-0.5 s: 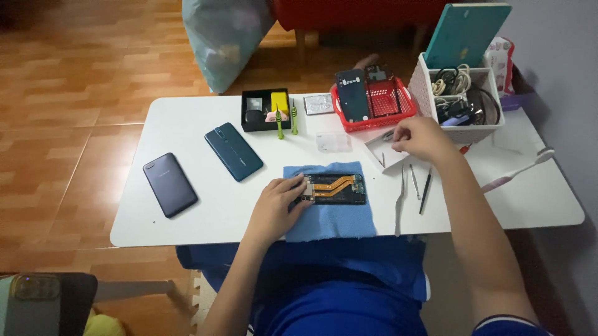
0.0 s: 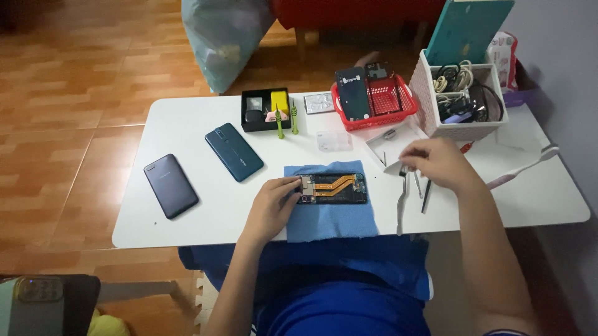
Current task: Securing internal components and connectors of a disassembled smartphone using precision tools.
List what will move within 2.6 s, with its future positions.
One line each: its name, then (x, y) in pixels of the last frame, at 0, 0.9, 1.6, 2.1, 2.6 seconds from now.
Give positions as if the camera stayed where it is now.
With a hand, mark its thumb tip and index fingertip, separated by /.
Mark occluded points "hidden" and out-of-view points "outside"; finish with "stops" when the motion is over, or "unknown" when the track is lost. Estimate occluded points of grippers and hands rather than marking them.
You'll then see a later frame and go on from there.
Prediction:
small black SIM tray: (404, 170) (424, 178) stops
right hand: (405, 160)/(401, 155) (423, 164)/(421, 163) (382, 161)/(382, 158) (388, 144)/(385, 139) (386, 148)/(376, 144)

